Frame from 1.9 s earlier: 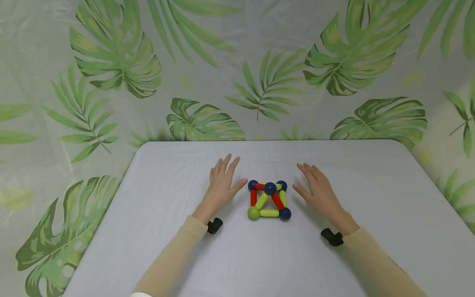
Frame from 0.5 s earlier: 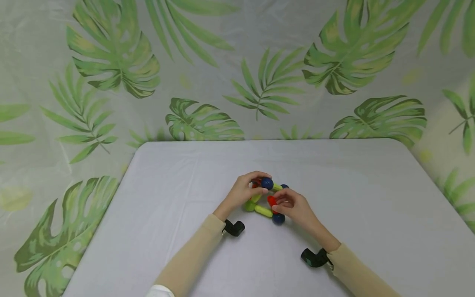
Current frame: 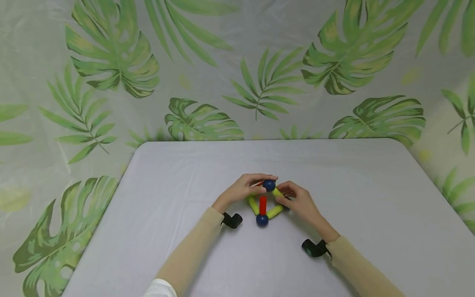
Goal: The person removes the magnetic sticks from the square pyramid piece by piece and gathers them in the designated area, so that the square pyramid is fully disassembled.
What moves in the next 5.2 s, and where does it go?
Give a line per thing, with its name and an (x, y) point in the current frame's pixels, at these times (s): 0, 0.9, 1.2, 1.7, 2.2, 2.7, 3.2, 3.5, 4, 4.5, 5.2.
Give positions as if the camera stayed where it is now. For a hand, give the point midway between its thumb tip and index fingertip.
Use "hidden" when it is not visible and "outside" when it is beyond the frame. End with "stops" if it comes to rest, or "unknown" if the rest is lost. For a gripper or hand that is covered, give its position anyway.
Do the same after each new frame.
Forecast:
blue magnetic ball: (269, 185) (267, 183) (268, 185) (271, 184) (271, 184) (272, 182) (272, 186) (273, 184) (265, 168) (253, 165) (257, 156)
blue magnetic ball: (262, 220) (245, 205) (244, 204) hidden hidden hidden hidden hidden hidden (250, 182) (250, 183)
blue magnetic ball: (280, 196) (274, 214) (271, 217) (250, 207) (248, 206) (247, 206) (248, 206) stops
blue magnetic ball: hidden (284, 186) (283, 194) (281, 209) (278, 212) (278, 212) (278, 213) stops
red magnetic stick: (263, 205) (251, 198) (251, 198) (257, 179) (259, 179) (259, 179) stops
yellow-green magnetic stick: (278, 194) (271, 200) (269, 204) (255, 196) (253, 198) hidden hidden hidden (251, 196) stops
red magnetic stick: (264, 184) (277, 186) (277, 188) (276, 193) (274, 195) (272, 201) (272, 201) stops
yellow-green magnetic stick: (253, 205) hidden hidden hidden hidden hidden hidden hidden (267, 186) stops
yellow-green magnetic stick: (275, 211) (259, 208) (257, 209) hidden hidden hidden hidden hidden (248, 193) stops
yellow-green magnetic stick: hidden hidden (279, 204) (265, 208) (262, 208) (262, 208) (263, 210) stops
left hand: (273, 183) (273, 182) (272, 184) (272, 180) (274, 182) (276, 182) (276, 185) (277, 185) (269, 168) (256, 164) (261, 156)

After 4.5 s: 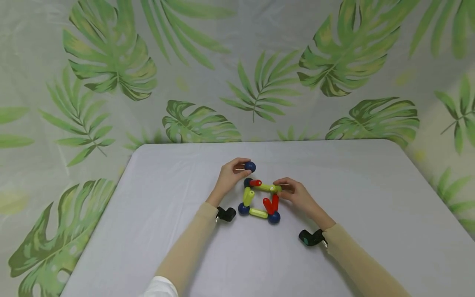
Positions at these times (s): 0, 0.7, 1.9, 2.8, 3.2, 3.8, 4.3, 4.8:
blue magnetic ball: (250, 167) (255, 158) stops
red magnetic stick: (255, 183) (256, 184) (256, 182) (255, 180) (248, 176) (218, 164) stops
left hand: (254, 166) (259, 157) (255, 164) (260, 182) (253, 177) (225, 165) (222, 162) (236, 172)

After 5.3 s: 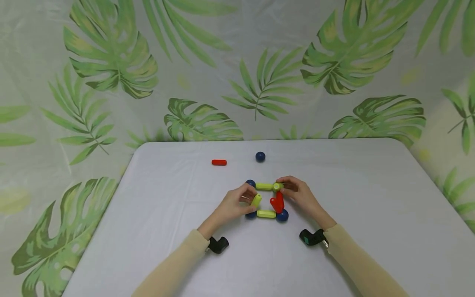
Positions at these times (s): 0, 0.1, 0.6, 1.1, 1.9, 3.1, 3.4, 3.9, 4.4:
yellow-green magnetic stick: (256, 201) (257, 202) (259, 203) (258, 199) (219, 171) (218, 167) stops
yellow-green magnetic stick: (276, 187) (276, 187) (276, 187) (276, 187) (276, 187) (276, 187) (274, 190) (259, 185) (221, 172)
left hand: (260, 201) (261, 202) (265, 203) (264, 199) (222, 171) (266, 184) (279, 191) (256, 185) (221, 172)

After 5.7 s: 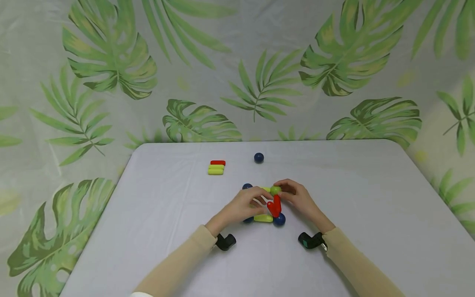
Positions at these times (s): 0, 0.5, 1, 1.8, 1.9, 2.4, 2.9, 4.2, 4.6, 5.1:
blue magnetic ball: (247, 187) (247, 187) (247, 187) (247, 187) (247, 187) (247, 187) (248, 189) (248, 158) stops
red magnetic stick: (272, 210) (268, 208) (240, 189) (214, 176) stops
left hand: (272, 204) (272, 210) (242, 189) (215, 175) (215, 175) (233, 178) (256, 190) (254, 157) (252, 157) (267, 191)

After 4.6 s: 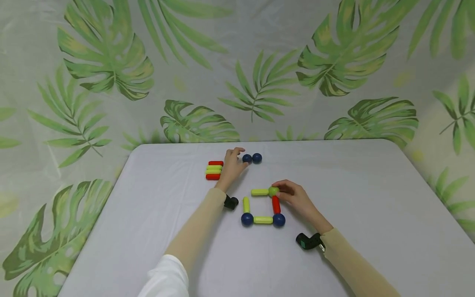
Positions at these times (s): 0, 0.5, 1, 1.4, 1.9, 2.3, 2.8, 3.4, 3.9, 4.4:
yellow-green magnetic stick: (260, 192) (259, 192) (250, 184) (216, 182) stops
yellow-green magnetic stick: (246, 205) (246, 205) (246, 205) (246, 205) (246, 205) (246, 205) (245, 206) (228, 192) (216, 187) (216, 188)
left hand: (250, 158) (265, 192) (254, 185) (221, 181) (220, 181) (248, 198) (251, 202) (229, 191) (214, 187) (221, 185)

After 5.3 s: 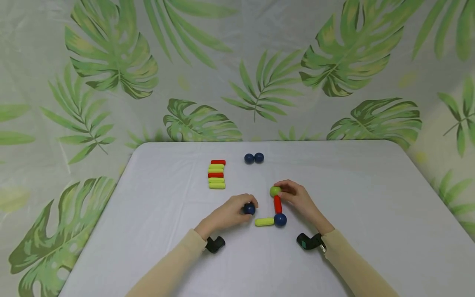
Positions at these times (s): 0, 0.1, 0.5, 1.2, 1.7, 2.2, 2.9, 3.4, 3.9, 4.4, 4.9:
blue magnetic ball: (249, 209) (249, 197) (252, 168) (254, 168) (254, 168) (254, 168) (254, 168) (254, 168) (254, 168) (254, 168) hidden
blue magnetic ball: (280, 219) (280, 219) (280, 219) (280, 219) (280, 219) (280, 219) (280, 219) (274, 221) (256, 207) (256, 204) (264, 175)
lime green magnetic ball: (275, 191) (275, 192) (275, 192) (275, 191) (275, 191) (275, 192) (276, 191) (281, 195) (286, 204) stops
yellow-green magnetic stick: (264, 222) (264, 222) (264, 222) (264, 222) (266, 221) (262, 219) (217, 190) stops
left hand: (258, 210) (257, 197) (258, 167) (268, 193) (271, 221) (265, 217) (219, 190) (223, 188) (261, 208) (264, 205) (271, 174)
right hand: (279, 189) (279, 189) (279, 189) (279, 189) (279, 188) (279, 188) (279, 189) (283, 193) (286, 200) (286, 206) (286, 204)

